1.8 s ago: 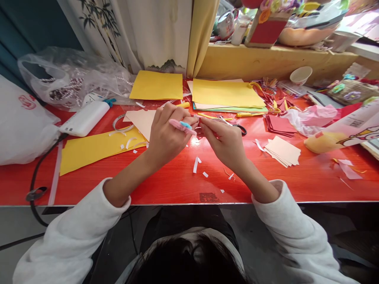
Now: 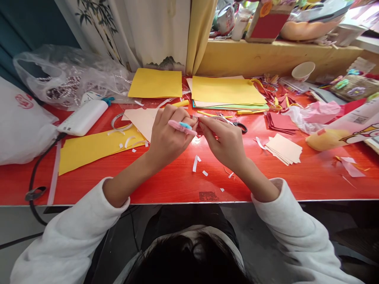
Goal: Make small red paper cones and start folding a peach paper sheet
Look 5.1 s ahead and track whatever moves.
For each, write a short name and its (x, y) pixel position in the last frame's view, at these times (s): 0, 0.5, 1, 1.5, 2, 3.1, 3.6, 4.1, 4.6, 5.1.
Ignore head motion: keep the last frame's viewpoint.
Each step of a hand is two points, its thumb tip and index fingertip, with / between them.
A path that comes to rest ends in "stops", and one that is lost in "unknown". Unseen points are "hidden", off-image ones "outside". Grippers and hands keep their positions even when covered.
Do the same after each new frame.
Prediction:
pink and blue craft pen: (182, 128) (181, 126) (181, 127) (181, 127) (181, 128) (179, 124) (177, 120) (183, 126) (148, 95) (158, 97)
left hand: (195, 124)/(195, 124) (195, 127)/(195, 124) (196, 126)/(193, 124) (195, 126)/(193, 125) (192, 125)/(191, 128) (192, 125)/(194, 126) (195, 121)/(192, 120) (193, 125)/(192, 124) (168, 98)/(167, 109) (175, 100)/(177, 102)
right hand: (204, 125)/(191, 125) (204, 125)/(193, 124) (203, 125)/(191, 127) (203, 126)/(192, 128) (201, 127)/(192, 131) (202, 127)/(192, 129) (203, 123)/(193, 122) (201, 126)/(193, 128) (206, 115)/(200, 119) (205, 115)/(201, 122)

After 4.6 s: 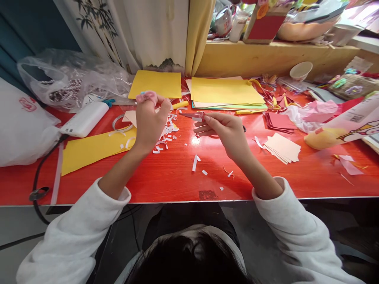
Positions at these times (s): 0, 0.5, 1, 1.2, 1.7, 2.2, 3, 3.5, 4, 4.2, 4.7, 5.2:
pink and blue craft pen: (148, 97) (158, 99) (161, 100) (168, 104) (170, 105) (155, 101) (165, 103) (175, 119) (172, 113) (168, 108) (165, 105) (160, 104)
small red paper cone: (193, 116) (192, 117) (194, 116) (196, 118) (192, 113) (193, 115) (182, 139) (185, 131) (192, 125) (194, 122) (195, 121) (197, 116)
left hand: (167, 99)/(166, 110) (174, 102)/(176, 103) (185, 113)/(187, 108) (188, 118)/(194, 117) (182, 95)/(195, 115) (188, 107)/(184, 104) (182, 114)/(183, 111) (183, 133)/(181, 135) (192, 120)/(193, 127) (186, 123)/(188, 124) (186, 122)/(188, 119) (184, 116)/(186, 110)
right hand: (204, 116)/(198, 120) (204, 116)/(200, 122) (206, 111)/(196, 110) (205, 117)/(198, 109) (206, 115)/(198, 112) (208, 115)/(201, 112) (212, 116)/(209, 114) (200, 126)/(198, 123) (196, 124)/(197, 128) (200, 120)/(202, 125) (203, 119)/(204, 126) (207, 120)/(205, 123)

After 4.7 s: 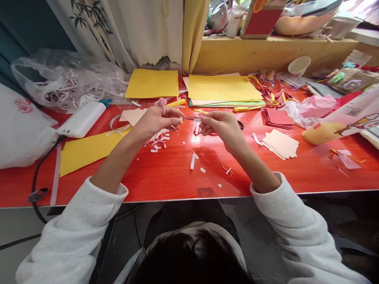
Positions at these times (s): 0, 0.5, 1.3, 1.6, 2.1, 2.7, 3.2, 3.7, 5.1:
pink and blue craft pen: (161, 103) (156, 102) (159, 105) (156, 103) (154, 104) (157, 104) (157, 106) (157, 106) (178, 125)
left hand: (183, 120)/(184, 117) (181, 114)/(182, 108) (176, 123)/(181, 113) (174, 115)/(172, 120) (171, 115)/(169, 118) (170, 119)/(168, 117) (170, 120)/(169, 122) (172, 119)/(159, 121) (192, 128)/(190, 124)
right hand: (200, 117)/(201, 124) (204, 118)/(201, 121) (206, 116)/(200, 110) (204, 117)/(199, 111) (204, 117)/(199, 113) (203, 118)/(198, 113) (202, 118)/(198, 113) (203, 118)/(199, 113) (192, 122)/(189, 124)

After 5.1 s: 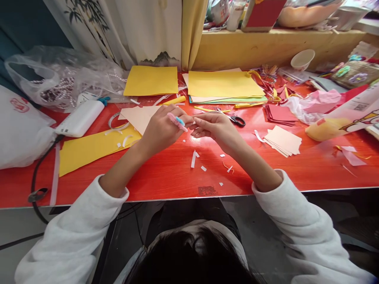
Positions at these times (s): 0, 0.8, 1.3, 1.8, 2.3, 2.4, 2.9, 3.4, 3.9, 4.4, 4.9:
pink and blue craft pen: (178, 122) (178, 125) (174, 116) (145, 94) (159, 106) (163, 109) (180, 122) (181, 126) (170, 113) (176, 118) (165, 105)
small red paper cone: (192, 122) (192, 120) (192, 120) (191, 117) (204, 115) (205, 129) (208, 141) stops
red paper piece with white tape strip: (197, 125) (197, 125) (197, 125) (197, 125) (197, 125) (197, 125) (197, 125) (197, 125) (197, 127) (196, 131) (191, 118)
left hand: (192, 126)/(190, 122) (188, 124)/(188, 123) (189, 120)/(187, 120) (165, 98)/(163, 103) (167, 115)/(168, 115) (170, 119)/(171, 116) (182, 127)/(186, 130) (184, 131)/(184, 134) (177, 118)/(176, 122) (187, 129)/(185, 125) (182, 111)/(181, 119)
right hand: (192, 119)/(189, 121) (195, 121)/(190, 114) (195, 121)/(190, 114) (199, 119)/(195, 109) (212, 112)/(208, 110) (210, 123)/(205, 123) (215, 132)/(210, 137) (212, 129)/(207, 133) (206, 126)/(195, 125) (199, 129)/(196, 131) (195, 123)/(194, 121)

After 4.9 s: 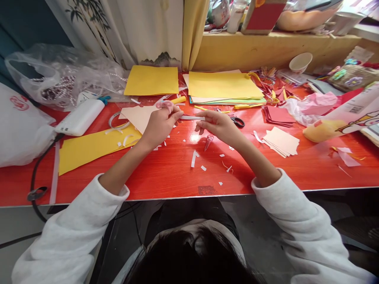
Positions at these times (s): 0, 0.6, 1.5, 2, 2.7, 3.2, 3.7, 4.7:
pink and blue craft pen: (166, 105) (173, 110) (179, 123) (181, 127) (182, 124) (182, 124) (179, 121) (181, 135)
red paper piece with white tape strip: (192, 118) (201, 115) (195, 114) (194, 118) (194, 117) (194, 118) (193, 119) (193, 122)
left hand: (183, 112)/(182, 119) (194, 119)/(192, 128) (189, 127)/(193, 122) (189, 128)/(190, 125) (190, 126)/(188, 126) (189, 126)/(188, 127) (190, 124)/(197, 120) (187, 126)/(190, 121)
right hand: (196, 123)/(194, 121) (201, 114)/(199, 120) (196, 124)/(193, 111) (195, 123)/(193, 114) (194, 125)/(195, 117) (194, 126)/(194, 117) (199, 123)/(194, 116) (198, 122)/(196, 124)

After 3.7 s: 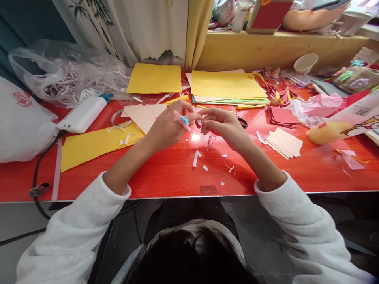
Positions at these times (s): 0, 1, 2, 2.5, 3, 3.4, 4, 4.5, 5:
pink and blue craft pen: (182, 120) (184, 135) (183, 127) (184, 127) (182, 120) (184, 120) (177, 112) (179, 115) (180, 115)
left hand: (194, 123)/(201, 119) (190, 125)/(193, 120) (194, 124)/(196, 119) (194, 124)/(195, 122) stops
right hand: (202, 122)/(197, 115) (202, 121)/(199, 123) (200, 124)/(200, 124) (199, 125)/(199, 126) stops

